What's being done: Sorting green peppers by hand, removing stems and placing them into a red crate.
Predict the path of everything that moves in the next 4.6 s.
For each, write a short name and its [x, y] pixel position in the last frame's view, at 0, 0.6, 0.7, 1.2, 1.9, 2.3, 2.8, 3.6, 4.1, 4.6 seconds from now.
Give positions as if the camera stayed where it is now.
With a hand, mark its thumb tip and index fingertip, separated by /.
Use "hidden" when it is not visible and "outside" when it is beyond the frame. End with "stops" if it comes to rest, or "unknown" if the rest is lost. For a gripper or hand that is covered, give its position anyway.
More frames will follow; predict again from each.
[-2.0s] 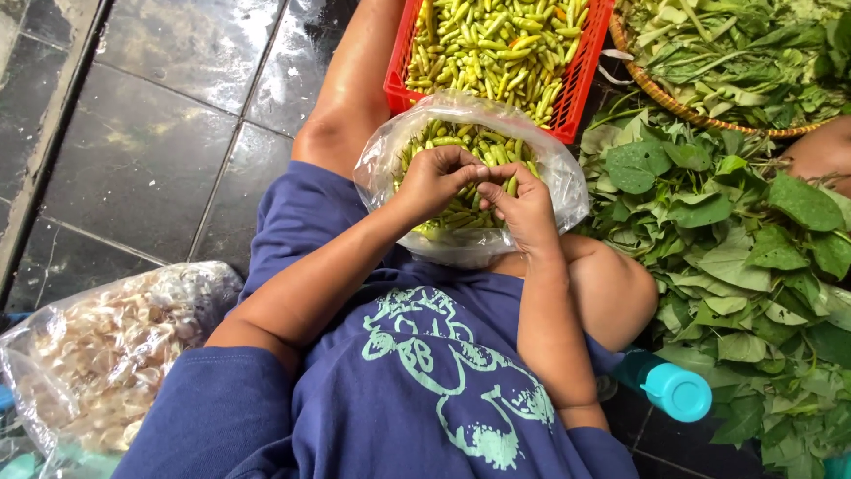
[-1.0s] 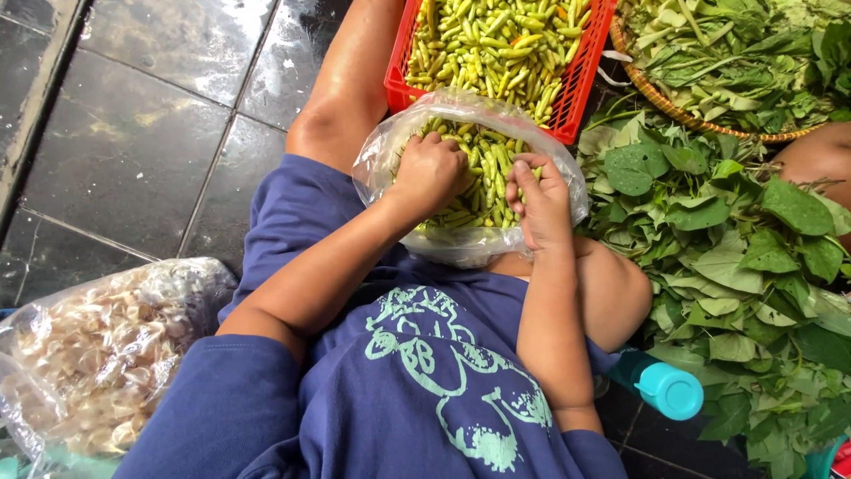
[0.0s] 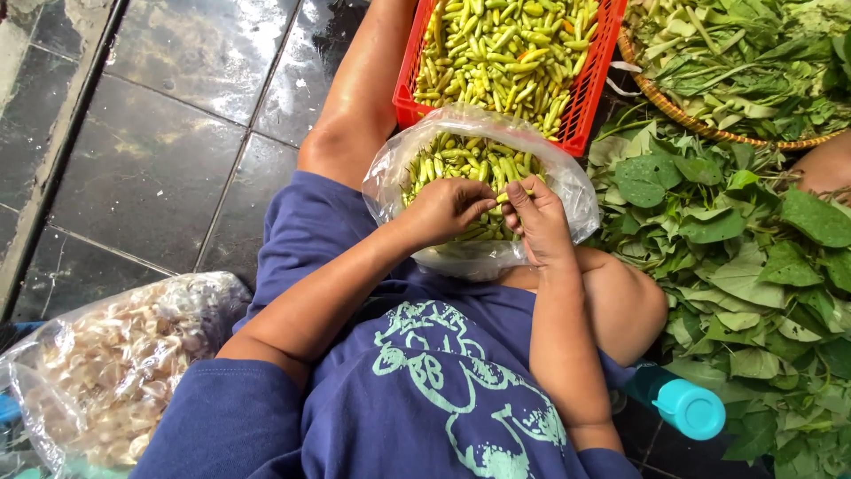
handful of green peppers: [516, 200] [521, 207] [516, 209] [501, 206] [508, 212] [507, 204] [507, 214] [540, 197] [522, 210] [529, 206]
left hand: [490, 204]/[489, 204] [449, 228]/[434, 212] [442, 228]/[430, 214] [461, 200]/[460, 188] [472, 191]/[472, 176] [472, 192]/[472, 189] [476, 208]/[478, 211] [477, 188]/[473, 184] [487, 201]/[484, 202] [481, 214]/[472, 211]
right hand: [513, 180]/[509, 196] [521, 174]/[515, 177] [513, 177]/[509, 179] [477, 206]/[478, 193] [506, 191]/[499, 187] [486, 201]/[487, 195] [482, 221]/[488, 208] [519, 187]/[526, 174] [523, 178]/[513, 187] [536, 175]/[533, 170]

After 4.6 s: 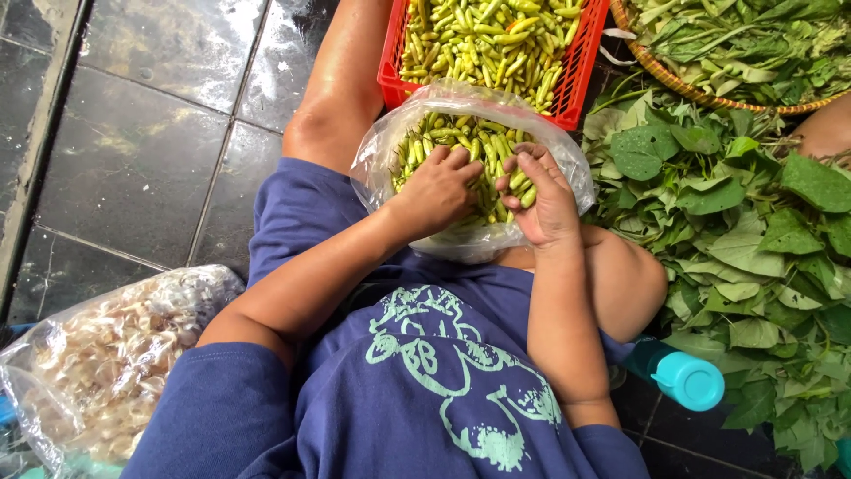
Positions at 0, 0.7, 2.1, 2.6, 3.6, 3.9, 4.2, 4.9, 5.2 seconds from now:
handful of green peppers: [521, 188] [507, 186] [565, 150] [523, 165] [542, 171] [525, 166] [501, 175] [547, 165] [535, 175]
left hand: [473, 198]/[464, 195] [474, 172]/[472, 169] [471, 190]/[480, 180] [490, 163]/[483, 160] [448, 178]/[451, 166] [460, 171]/[457, 164] [473, 162]/[466, 163] [454, 154]/[453, 151] [457, 155]/[450, 154]
right hand: [526, 155]/[523, 150] [488, 170]/[491, 164] [565, 126]/[554, 110] [508, 159]/[512, 150] [538, 147]/[538, 129] [504, 159]/[507, 147] [486, 164]/[482, 156] [554, 140]/[552, 134] [535, 144]/[536, 137]

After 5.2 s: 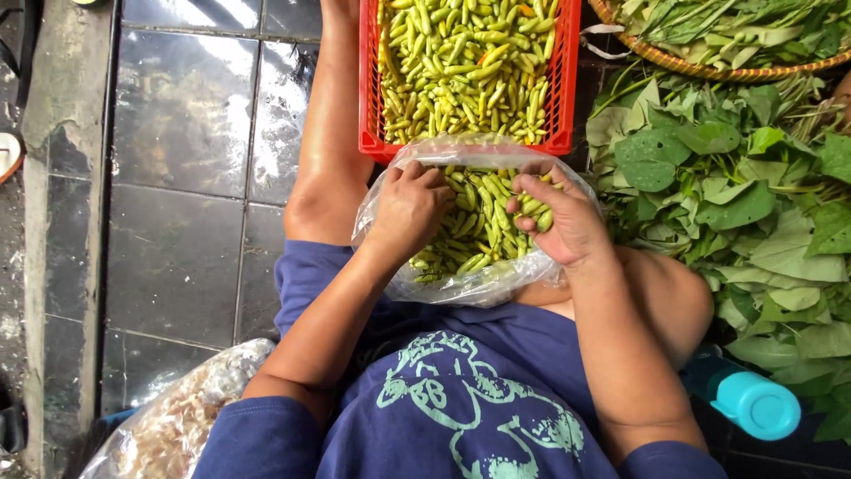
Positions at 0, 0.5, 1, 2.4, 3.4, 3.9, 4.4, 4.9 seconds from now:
handful of green peppers: [535, 209] [511, 215] [514, 223] [516, 215] [557, 206] [525, 218] [517, 218] [500, 245]
left hand: [454, 203]/[447, 203] [473, 217]/[468, 216] [475, 231]/[472, 230] [479, 202]/[472, 201] [501, 224]/[501, 215] [490, 211]/[480, 188] [493, 218]/[491, 215] [457, 207]/[456, 204]
right hand: [528, 179]/[527, 172] [495, 198]/[493, 200] [515, 184]/[503, 199] [496, 199]/[493, 192] [547, 174]/[548, 170] [499, 220]/[495, 203] [501, 199]/[501, 202] [484, 216]/[484, 225]

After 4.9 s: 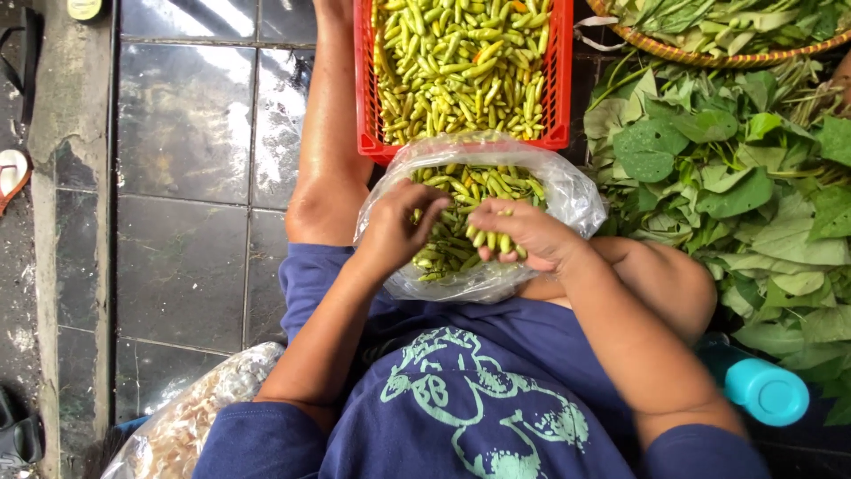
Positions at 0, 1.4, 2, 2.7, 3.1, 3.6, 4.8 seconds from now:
handful of green peppers: hidden [509, 188] [501, 205] [524, 192] [507, 198] [492, 208] [506, 206]
left hand: [447, 204]/[446, 200] [478, 204]/[476, 193] [490, 229]/[490, 227] [483, 265]/[471, 252] [473, 231]/[464, 224] [460, 203]/[456, 182] [473, 269]/[463, 262]
right hand: [476, 210]/[477, 220] [508, 203]/[503, 177] [501, 193]/[500, 194] [516, 188]/[511, 174] [500, 202]/[497, 184] [478, 216]/[474, 193] [492, 219]/[485, 189]

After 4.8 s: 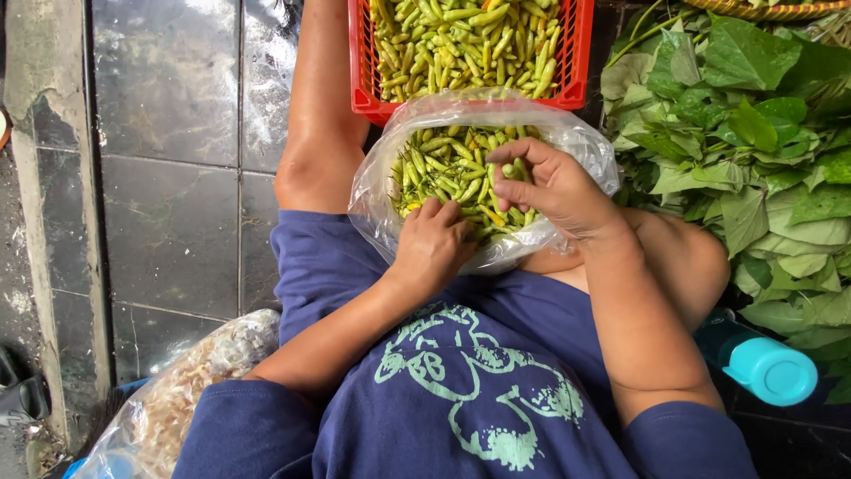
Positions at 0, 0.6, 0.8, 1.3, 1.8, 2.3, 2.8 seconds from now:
handful of green peppers: [513, 177] [516, 180] [512, 181] [540, 167] [517, 174] [506, 186] [519, 180]
left hand: [475, 244]/[465, 236] [480, 212]/[471, 202] [479, 203]/[479, 194] [460, 185]/[457, 169] [473, 191]/[467, 181] [479, 196]/[476, 197] [483, 196]/[481, 196]
right hand: [498, 191]/[492, 159] [492, 191]/[493, 175] [491, 188]/[490, 176] [543, 138]/[536, 138] [495, 169]/[496, 154] [497, 167]/[495, 174] [524, 149]/[513, 170]

